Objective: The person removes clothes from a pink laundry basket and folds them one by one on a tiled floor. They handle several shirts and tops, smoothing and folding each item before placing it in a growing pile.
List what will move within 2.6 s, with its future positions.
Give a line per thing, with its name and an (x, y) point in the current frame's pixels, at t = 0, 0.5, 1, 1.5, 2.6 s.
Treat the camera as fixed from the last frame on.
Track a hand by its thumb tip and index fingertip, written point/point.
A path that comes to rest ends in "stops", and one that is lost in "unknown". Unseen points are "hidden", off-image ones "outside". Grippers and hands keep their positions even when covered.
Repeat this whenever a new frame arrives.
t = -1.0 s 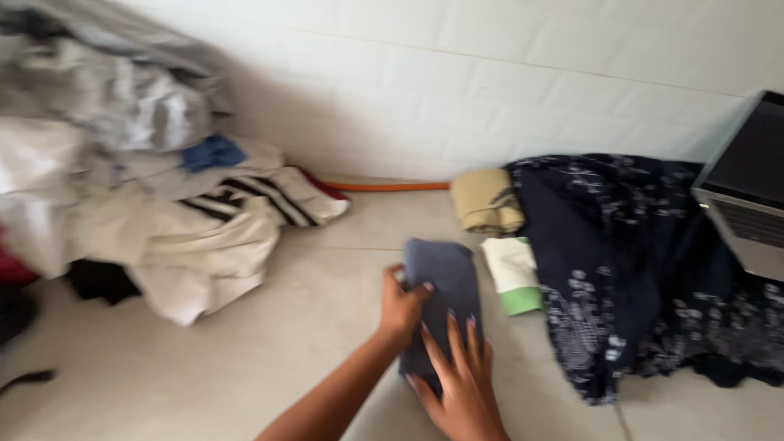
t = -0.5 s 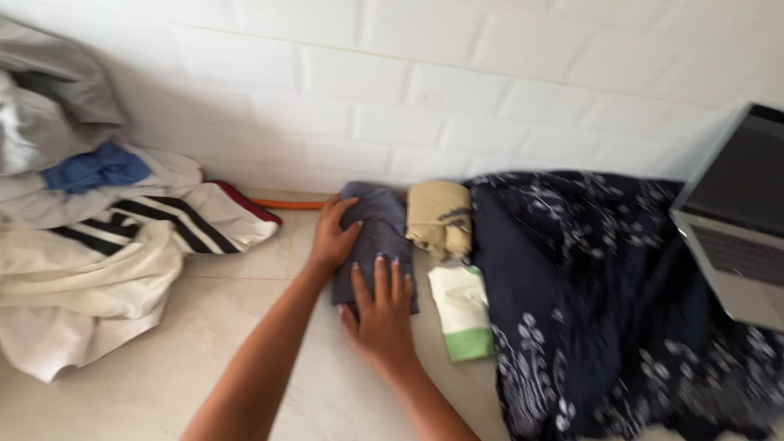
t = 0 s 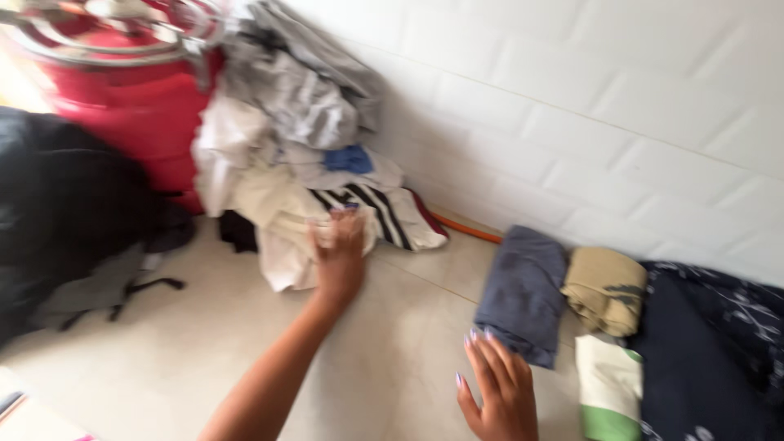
cream jersey with black stripes and maroon trim: (328, 220) (317, 298) (347, 320) (352, 347) outside
left hand: (360, 251)/(366, 223) outside/(442, 421) (344, 329)/(336, 284) outside (353, 377)/(353, 331)
right hand: (463, 378)/(470, 343) (421, 382)/(426, 351) (498, 418)/(518, 376) outside outside/(486, 415)

